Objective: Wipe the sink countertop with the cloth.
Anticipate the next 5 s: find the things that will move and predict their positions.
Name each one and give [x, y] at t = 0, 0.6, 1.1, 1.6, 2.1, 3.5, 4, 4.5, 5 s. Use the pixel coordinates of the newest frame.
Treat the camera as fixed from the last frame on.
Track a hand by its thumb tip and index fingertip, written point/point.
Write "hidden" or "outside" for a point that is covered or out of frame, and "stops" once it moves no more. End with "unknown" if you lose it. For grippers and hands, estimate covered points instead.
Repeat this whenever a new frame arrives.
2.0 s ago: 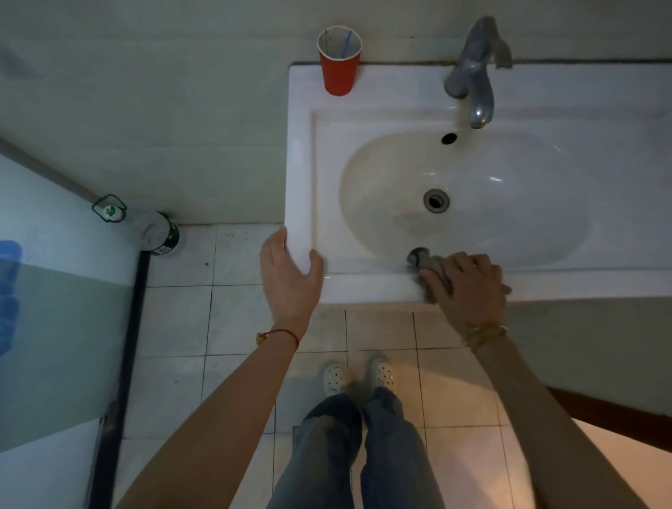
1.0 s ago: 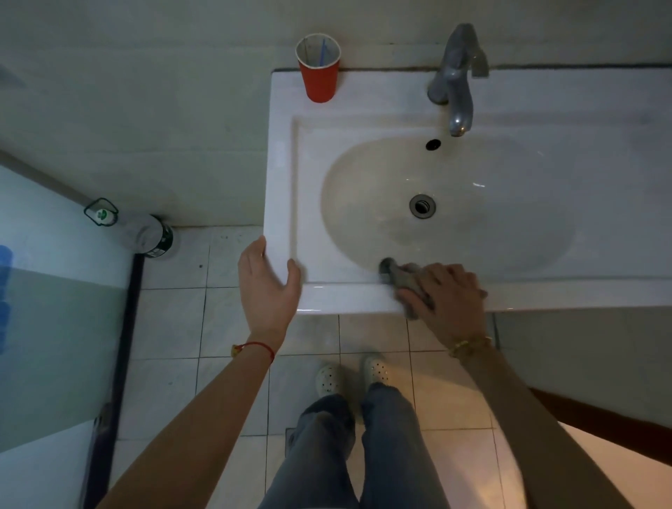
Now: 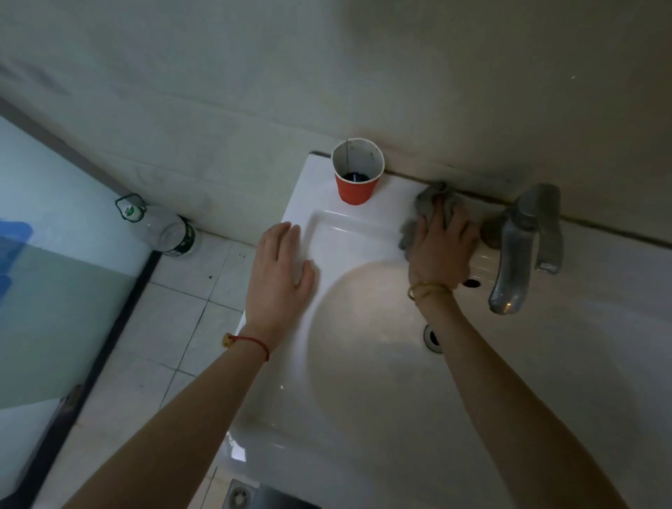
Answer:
gray cloth: [428, 210] [395, 206] [435, 225] [449, 226] [347, 256] [396, 213] [405, 223] [435, 326] [487, 365]
left hand: [305, 262]/[292, 232] [305, 262]/[292, 230] [303, 262]/[292, 231] [303, 262]/[292, 229] [303, 261]/[293, 231] [300, 263]/[293, 230] [299, 263]/[293, 230] [315, 272]/[308, 241] [534, 276]/[522, 269]
right hand: [424, 220]/[442, 208] [392, 223]/[409, 204] [433, 239]/[451, 223] [446, 240]/[464, 235] [345, 280]/[352, 244] [388, 213]/[412, 190] [386, 235]/[420, 200] [421, 314]/[438, 297] [484, 333]/[490, 345]

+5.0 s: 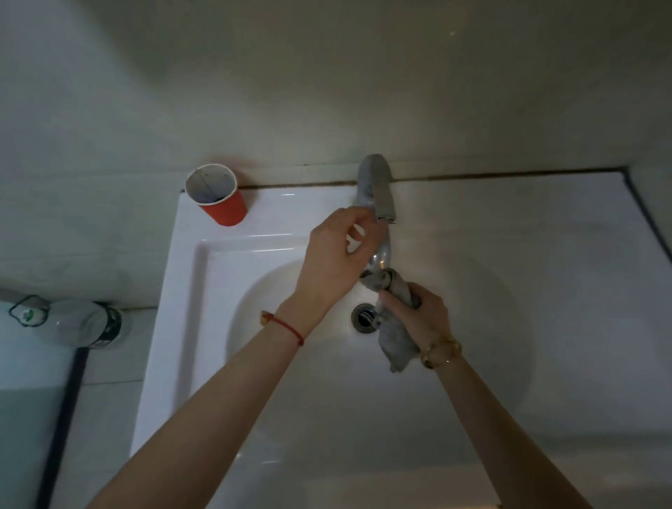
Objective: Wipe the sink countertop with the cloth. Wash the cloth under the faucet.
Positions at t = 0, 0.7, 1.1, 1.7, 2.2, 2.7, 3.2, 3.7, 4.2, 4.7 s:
gray cloth: [393, 320] [385, 317] [378, 317] [372, 313] [369, 309] [375, 316] [378, 298] [379, 314] stops
metal faucet lever handle: [381, 193] [380, 183] stops
left hand: [379, 227]/[374, 225] [388, 200]/[372, 225] [386, 192]/[370, 215] [365, 277]/[367, 290] [347, 293]/[360, 275] [345, 290]/[358, 279] [353, 271]/[364, 299] [368, 287]/[370, 289] [364, 284]/[365, 285] [371, 280]/[368, 293]
right hand: [381, 294]/[390, 302] [368, 279]/[379, 291] [362, 276]/[374, 290] [364, 284]/[371, 271] [373, 294]/[373, 286] [381, 281]/[372, 299] [366, 285]/[378, 304] [378, 286]/[366, 299] [379, 290]/[371, 299] [377, 277]/[373, 303]

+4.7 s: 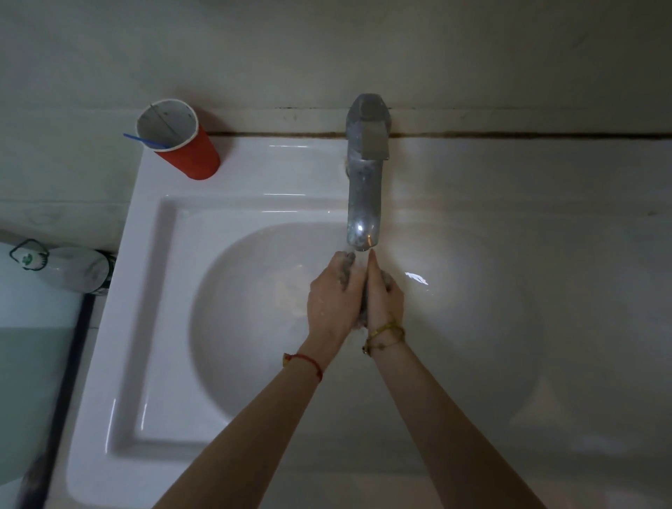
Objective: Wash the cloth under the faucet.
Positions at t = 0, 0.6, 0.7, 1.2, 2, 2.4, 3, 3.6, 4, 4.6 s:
gray cloth: [362, 292] [360, 293] [362, 293] [359, 277] [364, 285] [359, 292] [362, 291] [372, 291] [367, 290] [362, 280]
metal faucet lever handle: [373, 133] [373, 133] [373, 133] [373, 133] [373, 133] [373, 133] [373, 131] [370, 150] stops
left hand: [360, 256]/[356, 270] [350, 259]/[357, 282] [350, 259]/[351, 279] [357, 266]/[355, 281] [362, 256]/[359, 268] [356, 266]/[358, 284] [353, 254]/[357, 271] [360, 257]/[367, 272] [351, 263]/[349, 277] [359, 249]/[356, 276]
right hand: [367, 253]/[360, 282] [370, 259]/[372, 282] [369, 261]/[375, 274] [372, 254]/[362, 281] [372, 251]/[371, 276] [372, 260]/[374, 285] [375, 207]/[383, 154] [397, 252]/[352, 283] [370, 257]/[373, 270] [370, 250]/[370, 282]

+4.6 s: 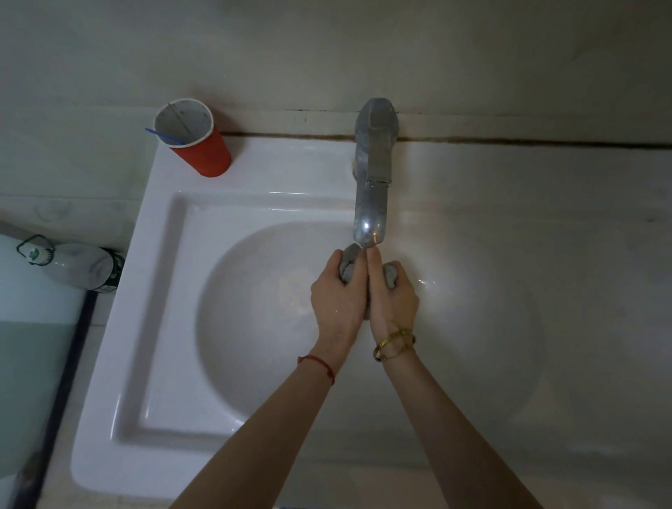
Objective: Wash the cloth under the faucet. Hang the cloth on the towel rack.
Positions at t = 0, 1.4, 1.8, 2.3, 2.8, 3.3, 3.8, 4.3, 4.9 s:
gray cloth: [366, 277] [365, 262] [366, 270] [372, 279] [366, 283] [368, 303] [333, 360] outside outside
left hand: [364, 247]/[361, 273] [364, 241]/[364, 258] [358, 264]/[356, 281] [358, 257]/[365, 268] [354, 269]/[357, 291] [353, 269]/[362, 298] [315, 395]/[299, 337] outside outside
right hand: [375, 248]/[374, 280] [377, 239]/[374, 278] [374, 262]/[375, 286] [373, 257]/[378, 274] [375, 272]/[375, 297] [367, 271]/[372, 296] [366, 361]/[375, 326] outside outside

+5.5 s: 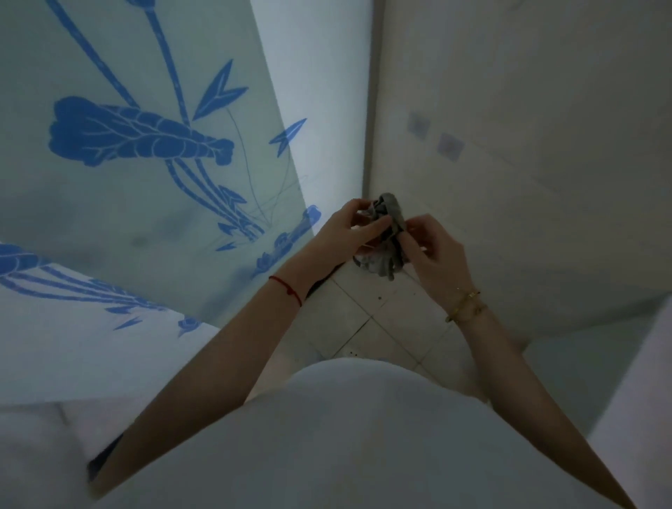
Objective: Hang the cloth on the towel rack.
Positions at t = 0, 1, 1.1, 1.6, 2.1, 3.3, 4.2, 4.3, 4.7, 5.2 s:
gray cloth: [384, 237] [416, 168] [422, 167] [463, 128] outside hidden hidden hidden hidden hidden
left hand: [396, 219]/[380, 212] [390, 142]/[400, 147] [411, 138]/[412, 149] [441, 83]/[433, 88] outside unknown
right hand: [400, 233]/[402, 231] [469, 137]/[465, 149] [479, 130]/[470, 144] [540, 110]/[537, 117] outside unknown

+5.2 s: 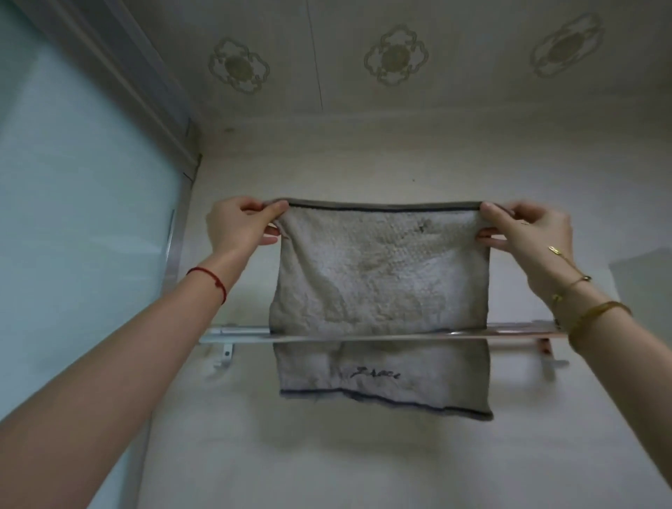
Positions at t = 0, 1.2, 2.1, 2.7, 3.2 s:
gray cloth: [383, 306] [378, 310] [382, 395] [380, 389] [379, 390]
left hand: [283, 203]/[271, 212] [273, 208]/[261, 214] [251, 397]/[244, 397] [273, 424]/[262, 413] [274, 445]/[268, 458]
right hand: [483, 206]/[486, 217] [455, 212]/[461, 218] [491, 425]/[495, 426] [491, 428]/[504, 413] [502, 438]/[494, 461]

